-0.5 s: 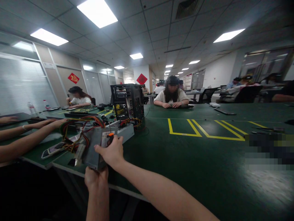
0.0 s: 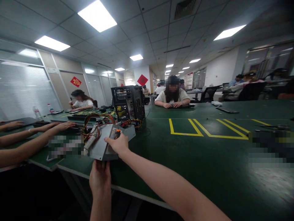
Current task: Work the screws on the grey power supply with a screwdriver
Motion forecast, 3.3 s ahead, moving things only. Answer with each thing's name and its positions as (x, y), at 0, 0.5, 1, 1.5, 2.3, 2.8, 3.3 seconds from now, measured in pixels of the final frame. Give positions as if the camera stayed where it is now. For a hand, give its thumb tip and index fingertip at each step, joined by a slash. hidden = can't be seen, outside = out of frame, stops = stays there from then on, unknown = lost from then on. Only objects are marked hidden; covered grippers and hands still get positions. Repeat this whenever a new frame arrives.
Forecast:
grey power supply with colored cables: (103, 144) (105, 136) (138, 132) (145, 140) stops
grey power supply with honeycomb grille: (129, 132) (129, 132) (129, 132) (129, 132) (115, 127) (107, 123) (152, 104)
orange and black screwdriver: (118, 133) (127, 128) (159, 132) (166, 142) hidden hidden (171, 122)
right hand: (104, 139)/(115, 137) (112, 131)/(117, 129) (149, 127)/(151, 131) (159, 132)/(159, 135) unknown

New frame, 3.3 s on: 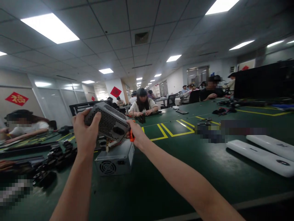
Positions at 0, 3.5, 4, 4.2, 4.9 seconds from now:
grey power supply with colored cables: (116, 159) hidden (82, 165) stops
grey power supply with honeycomb grille: (108, 122) (162, 145) (162, 146) (161, 146) (158, 144)
orange and black screwdriver: (131, 134) (182, 144) (181, 144) (182, 144) (178, 144)
right hand: (126, 120)/(127, 124) (173, 140)/(172, 136) (174, 140)/(172, 137) (174, 140)/(172, 138) (171, 140)/(169, 139)

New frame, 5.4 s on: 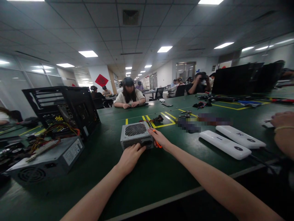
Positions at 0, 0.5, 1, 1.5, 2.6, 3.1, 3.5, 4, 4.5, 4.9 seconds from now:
orange and black screwdriver: (155, 136) (160, 144) (166, 155) (160, 164) (151, 166) (149, 155) (159, 172) (160, 164) (152, 161) (153, 160)
left hand: (140, 153)/(146, 148) (142, 154)/(143, 153) (142, 156)/(144, 155) (138, 149)/(138, 149) (134, 151)/(134, 152) (133, 147)/(134, 149) (143, 150)/(143, 149) (146, 151)/(147, 147) stops

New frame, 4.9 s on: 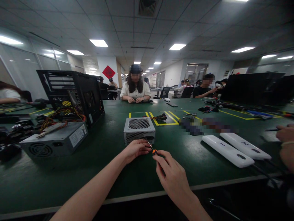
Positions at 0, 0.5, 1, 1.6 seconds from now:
right hand: (161, 163)/(153, 158) (157, 163)/(151, 159) (156, 164)/(150, 161) (155, 165)/(150, 163)

